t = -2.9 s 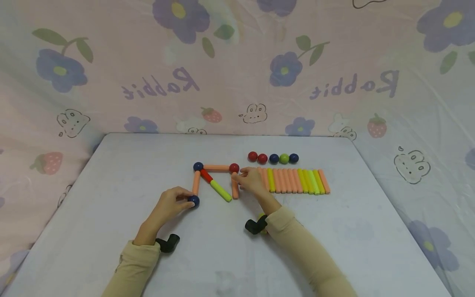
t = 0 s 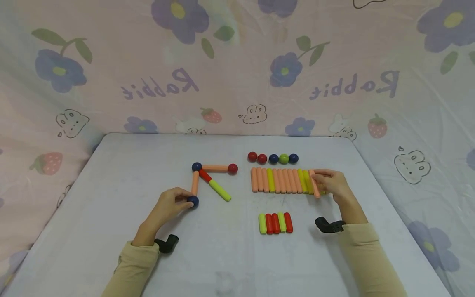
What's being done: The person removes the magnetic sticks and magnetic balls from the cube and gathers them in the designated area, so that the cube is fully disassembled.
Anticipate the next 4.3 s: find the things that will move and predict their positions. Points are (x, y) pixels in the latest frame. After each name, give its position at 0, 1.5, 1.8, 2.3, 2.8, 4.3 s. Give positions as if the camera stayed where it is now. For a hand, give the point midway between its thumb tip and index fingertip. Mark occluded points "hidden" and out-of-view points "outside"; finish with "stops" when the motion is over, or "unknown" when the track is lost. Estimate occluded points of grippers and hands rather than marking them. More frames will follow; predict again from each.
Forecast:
long peach magnetic stick: (315, 184) (331, 183) stops
right hand: (316, 173) (333, 172) (321, 174) (289, 183) (264, 184) (213, 183)

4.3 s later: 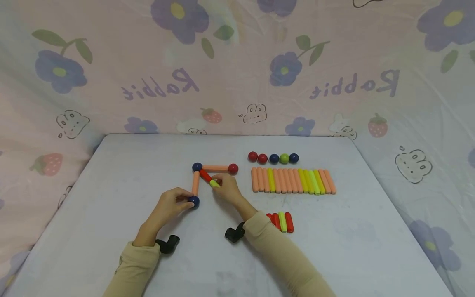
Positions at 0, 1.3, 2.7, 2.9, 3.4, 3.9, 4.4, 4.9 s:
long yellow-green magnetic stick: (218, 187) (243, 177) (249, 180) stops
right hand: (214, 183) (240, 168) (247, 167) (240, 169) (215, 176) (203, 175) stops

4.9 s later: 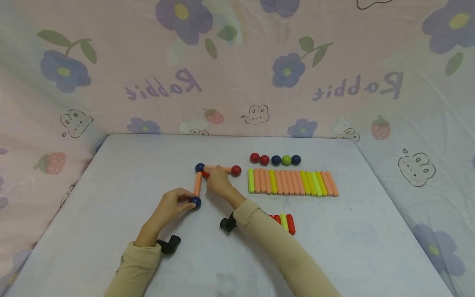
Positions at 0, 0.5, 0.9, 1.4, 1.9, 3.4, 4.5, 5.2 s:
short red magnetic stick: (206, 175) (208, 185) (216, 200) (245, 215) (256, 218) (258, 225) stops
dark blue magnetic ball: (196, 202) (196, 202) (196, 202) (195, 202) (195, 202) (203, 208) (216, 226) (231, 215)
long peach magnetic stick: (198, 184) (198, 184) (198, 184) (198, 184) (198, 184) (200, 189) (204, 210) (211, 209)
dark blue magnetic ball: (200, 167) (200, 167) (200, 167) (200, 167) (200, 167) (199, 172) (194, 193) (193, 200)
long peach magnetic stick: (219, 168) (219, 168) (219, 168) (219, 168) (219, 168) (218, 171) (212, 184) (204, 184)
red magnetic ball: (236, 171) (236, 171) (236, 171) (236, 171) (236, 171) (235, 170) (228, 175) (213, 170)
left hand: (195, 203) (195, 202) (195, 202) (195, 202) (195, 202) (203, 209) (196, 198) (197, 203)
right hand: (208, 174) (207, 186) (215, 200) (244, 213) (255, 216) (219, 209) (215, 229) (228, 219)

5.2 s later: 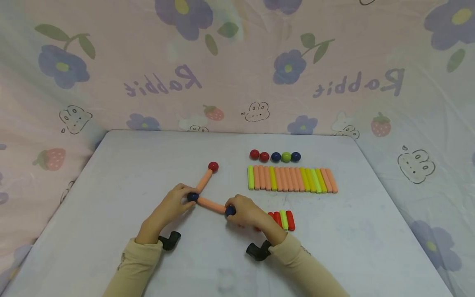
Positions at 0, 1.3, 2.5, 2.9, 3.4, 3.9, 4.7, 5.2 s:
dark blue magnetic ball: (231, 212) (239, 171) (245, 154) stops
red magnetic ball: (213, 167) (200, 167) stops
right hand: (228, 216) (238, 173) (246, 153) (245, 154) (229, 171) (209, 195) (201, 204) (201, 205)

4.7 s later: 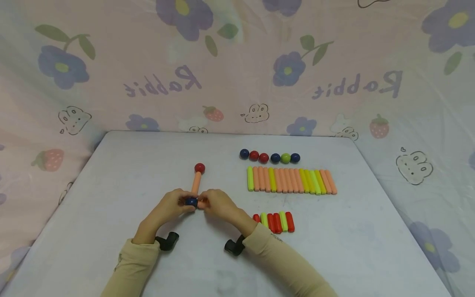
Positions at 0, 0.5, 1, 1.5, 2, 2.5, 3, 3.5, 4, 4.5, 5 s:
long peach magnetic stick: (203, 205) (203, 205) (209, 204) (220, 202) (230, 191) (240, 182) (243, 178) stops
dark blue magnetic ball: (191, 202) (192, 203) (192, 203) (192, 202) (192, 202) (191, 202) (192, 202) (192, 202) (192, 202) (199, 206) (209, 211)
long peach magnetic stick: (196, 183) (196, 183) (196, 183) (196, 183) (196, 183) (196, 183) (196, 183) (196, 183) (196, 183) (198, 187) (203, 191)
left hand: (197, 205) (197, 204) (197, 205) (198, 206) (197, 206) (197, 205) (197, 206) (197, 205) (197, 205) (203, 210) (210, 213)
right hand: (200, 205) (200, 206) (202, 201) (212, 194) (227, 181) (238, 172) (244, 169) (245, 169) (242, 169) (227, 198) (215, 213)

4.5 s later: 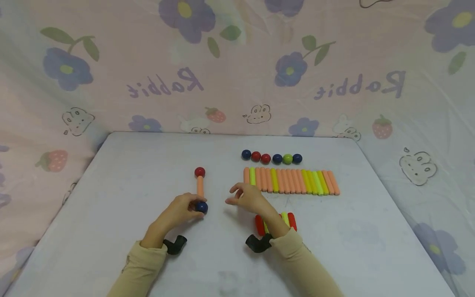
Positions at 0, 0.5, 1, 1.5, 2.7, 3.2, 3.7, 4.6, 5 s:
dark blue magnetic ball: (201, 207) (211, 212) (218, 211) (225, 210) (233, 205) (233, 204) (235, 199) (233, 169) (235, 160)
long peach magnetic stick: (200, 187) (205, 192) (209, 193) (212, 195) (214, 206) stops
red magnetic ball: (200, 172) (201, 177) (203, 178) (201, 181) (192, 205) stops
left hand: (205, 211) (213, 214) (215, 208) (198, 196) (201, 208) stops
right hand: (230, 199) (217, 213) (216, 214) (223, 213) (229, 210) (229, 209) (231, 206) (231, 171) (234, 160)

